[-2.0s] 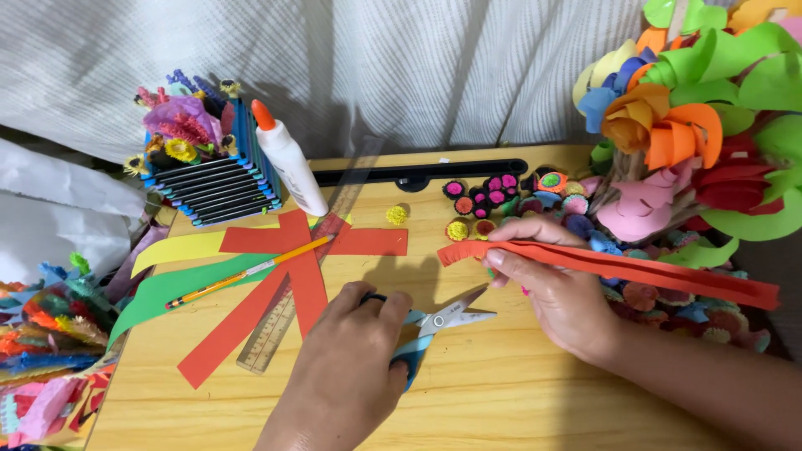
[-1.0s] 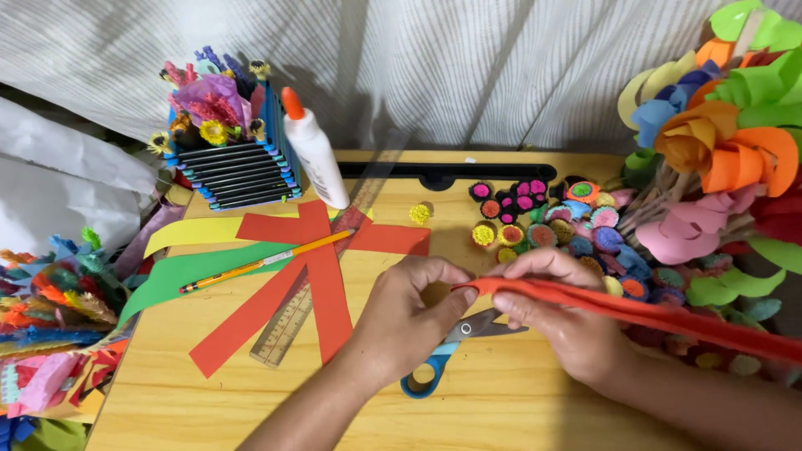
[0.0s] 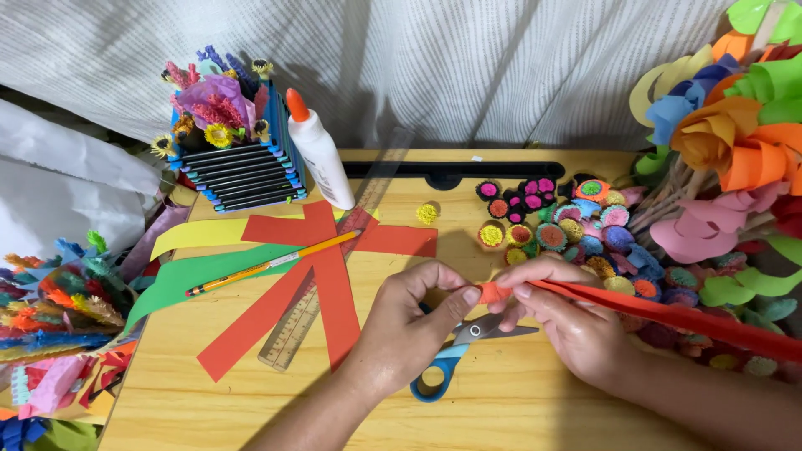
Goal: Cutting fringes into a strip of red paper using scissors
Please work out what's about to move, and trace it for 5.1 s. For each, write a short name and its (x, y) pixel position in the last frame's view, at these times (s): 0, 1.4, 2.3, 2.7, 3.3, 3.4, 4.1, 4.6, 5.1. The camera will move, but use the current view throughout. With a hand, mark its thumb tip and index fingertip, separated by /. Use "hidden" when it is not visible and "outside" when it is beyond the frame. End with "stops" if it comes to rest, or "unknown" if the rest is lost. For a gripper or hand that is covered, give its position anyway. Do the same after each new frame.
long folded red paper strip with fringed end: (645, 309) (635, 340) (524, 392) (531, 389) (523, 389) (519, 389) (511, 397) stops
left hand: (478, 290)/(471, 304) (485, 304)/(477, 313) (496, 320)/(489, 322) (495, 316)/(497, 317) (496, 308)/(488, 309) (498, 313)/(490, 312) (503, 311)/(495, 317) (497, 307)/(500, 315) (495, 304)/(510, 306)
right hand: (522, 290)/(502, 285) (499, 314)/(491, 291) (515, 306)/(511, 313) (518, 301)/(511, 314) (514, 313)/(504, 318) (517, 312)/(506, 311) (514, 313)/(510, 322) (515, 311)/(509, 317) (515, 310)/(512, 316)

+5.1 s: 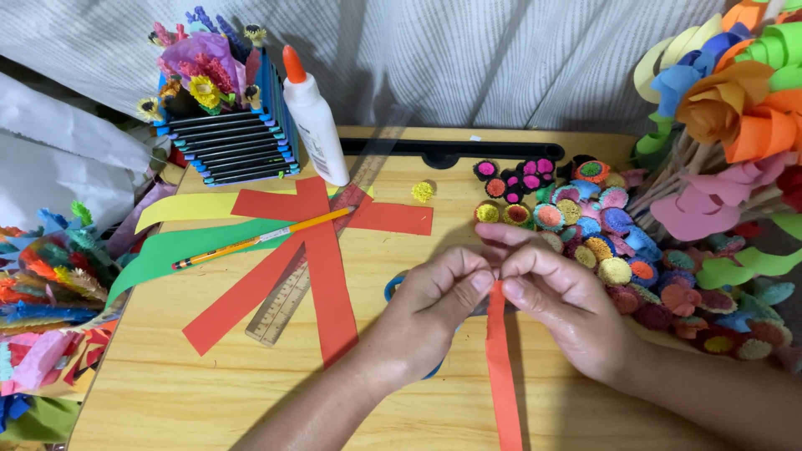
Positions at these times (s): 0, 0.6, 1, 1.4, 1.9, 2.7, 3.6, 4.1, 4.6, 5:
left hand: (488, 277)/(503, 280) (482, 267)/(486, 280) (486, 277)/(482, 284) (485, 273)/(492, 283) (490, 272)/(483, 287) (476, 260)/(483, 286) (488, 277)/(507, 278) (485, 272)/(492, 282) (498, 284)/(490, 295) (495, 282)/(489, 291)
right hand: (509, 284)/(506, 290) (513, 277)/(504, 282) (511, 282)/(503, 286) (512, 281)/(498, 281) (507, 284)/(501, 288) (501, 291)/(494, 295) (510, 285)/(501, 294) (509, 282)/(491, 280) (511, 282)/(493, 279) (510, 283)/(497, 282)

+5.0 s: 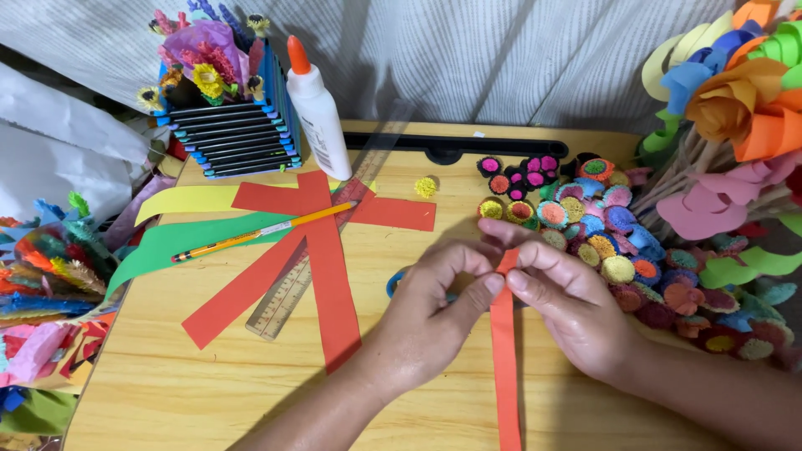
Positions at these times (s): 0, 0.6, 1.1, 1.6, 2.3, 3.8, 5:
left hand: (498, 278)/(491, 287) (503, 288)/(493, 285) (490, 281)/(494, 285) (486, 271)/(494, 284) (481, 261)/(490, 279) (492, 274)/(492, 282) (495, 281)/(485, 289)

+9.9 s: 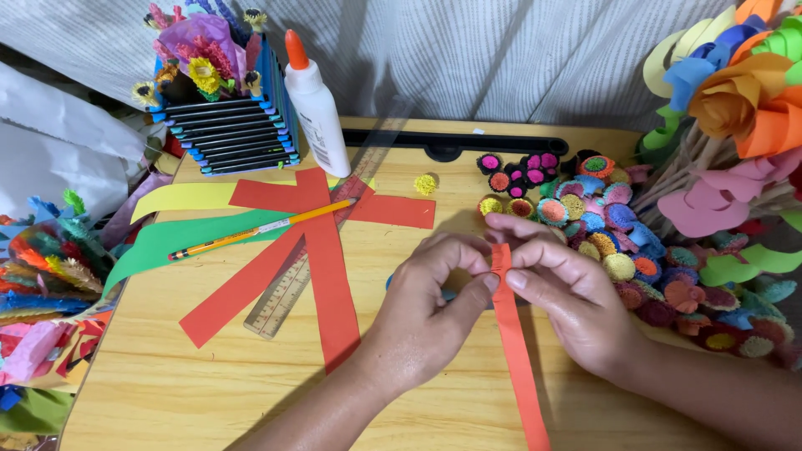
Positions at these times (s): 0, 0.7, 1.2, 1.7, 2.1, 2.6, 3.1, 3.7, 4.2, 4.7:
blue-handled scissors: (449, 296) (449, 296) (449, 296) (449, 296) (449, 296) (449, 296) (449, 296) (449, 296) (463, 305) (459, 319)
long folded red paper strip with fringed end: (515, 348) (517, 349) (518, 346) (520, 349) (519, 349) (509, 339) (523, 326) (627, 302) (646, 273) (636, 256)
left hand: (491, 278)/(487, 282) (484, 267)/(482, 280) (491, 272)/(489, 279) (492, 276)/(491, 275) (490, 271)/(481, 285) (473, 249)/(470, 258) (491, 275)/(490, 274) (508, 283)/(516, 277) (447, 346)/(431, 312) (403, 334)/(430, 302)
right hand: (512, 277)/(505, 281) (509, 280)/(505, 284) (509, 279)/(502, 284) (509, 278)/(506, 282) (508, 281)/(507, 287) (498, 292)/(491, 292) (526, 269)/(510, 283) (519, 283)/(515, 261) (539, 238)/(525, 228) (533, 225)/(522, 217)

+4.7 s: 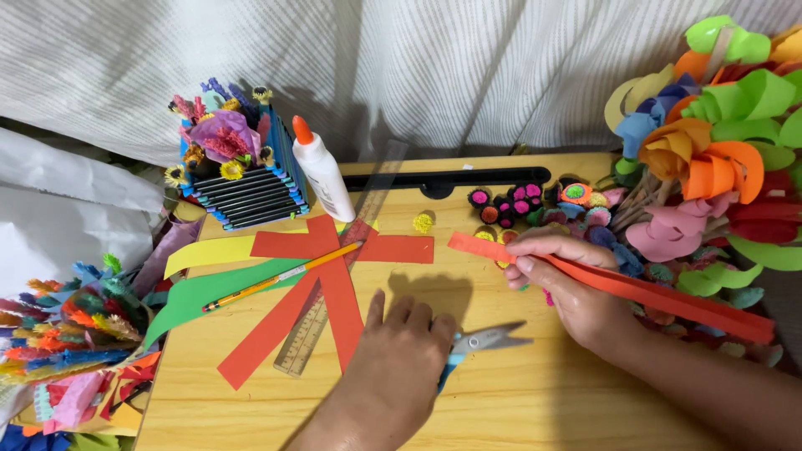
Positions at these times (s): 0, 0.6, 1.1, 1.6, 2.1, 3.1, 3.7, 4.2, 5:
blue-handled scissors: (464, 347) (461, 322) (466, 296) (492, 307) (506, 298) (498, 287) stops
long folded red paper strip with fringed end: (612, 283) (603, 247) (625, 229) (643, 259) (652, 258) (624, 260) stops
left hand: (416, 364)/(437, 332) (434, 374)/(460, 313) (489, 345)/(477, 285) (511, 358)/(487, 296) (524, 348)/(504, 297) (518, 338)/(509, 290) (514, 340)/(502, 280) (514, 340)/(500, 282) (512, 339)/(503, 287)
right hand: (521, 259)/(510, 253) (511, 227)/(495, 221) (518, 216)/(511, 198) (535, 240)/(529, 227) (538, 236)/(540, 222) (520, 254)/(525, 233) (520, 258)/(525, 239) stops

